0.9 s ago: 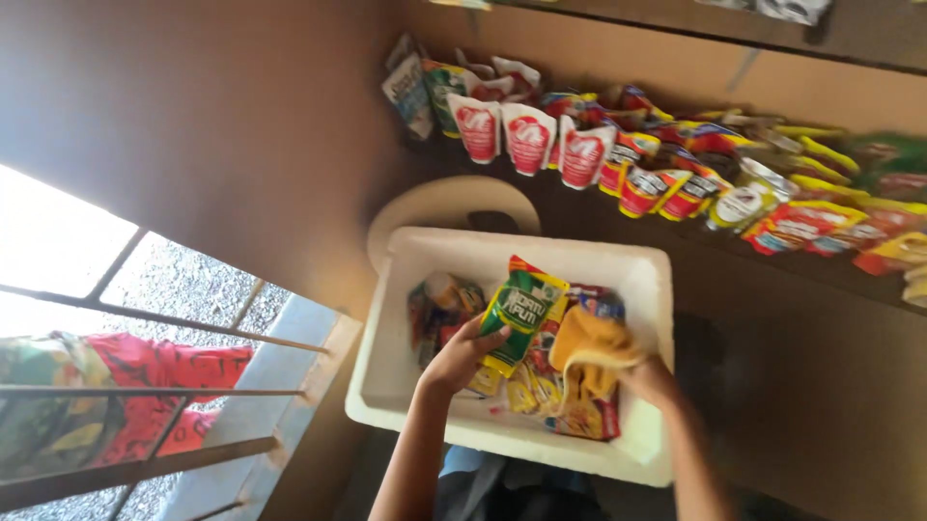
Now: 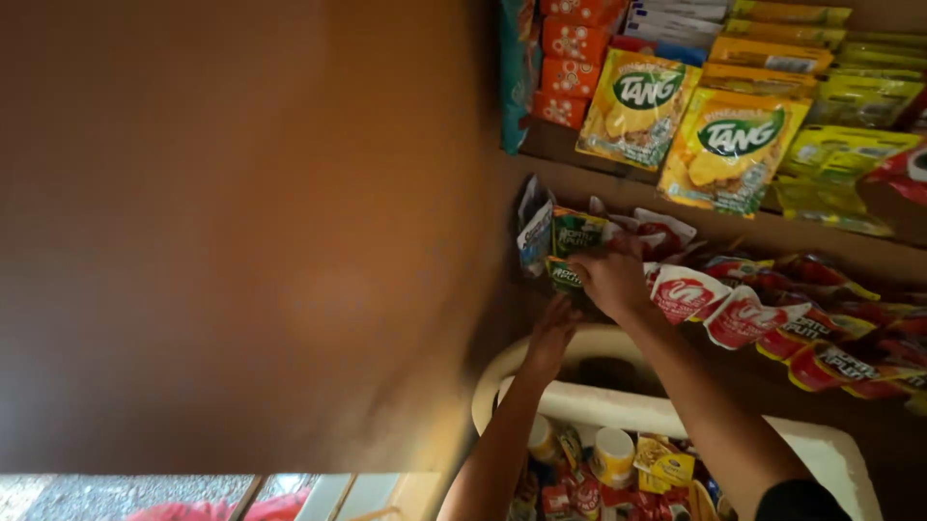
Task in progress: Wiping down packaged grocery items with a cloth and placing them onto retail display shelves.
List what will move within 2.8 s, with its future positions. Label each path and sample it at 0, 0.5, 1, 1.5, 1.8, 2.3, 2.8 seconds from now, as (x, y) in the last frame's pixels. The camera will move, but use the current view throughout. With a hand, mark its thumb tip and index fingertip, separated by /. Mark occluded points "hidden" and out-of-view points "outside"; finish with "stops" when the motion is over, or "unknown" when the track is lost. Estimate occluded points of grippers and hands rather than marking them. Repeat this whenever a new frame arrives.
yellow-orange cloth: (704, 504) (704, 504) (704, 504) outside outside outside outside
left hand: (571, 319)/(564, 297) (583, 304)/(585, 298) (621, 396)/(629, 379) outside outside outside outside
right hand: (570, 267)/(570, 263) (596, 272)/(583, 240) (679, 385)/(666, 367) outside outside/(672, 520) outside outside

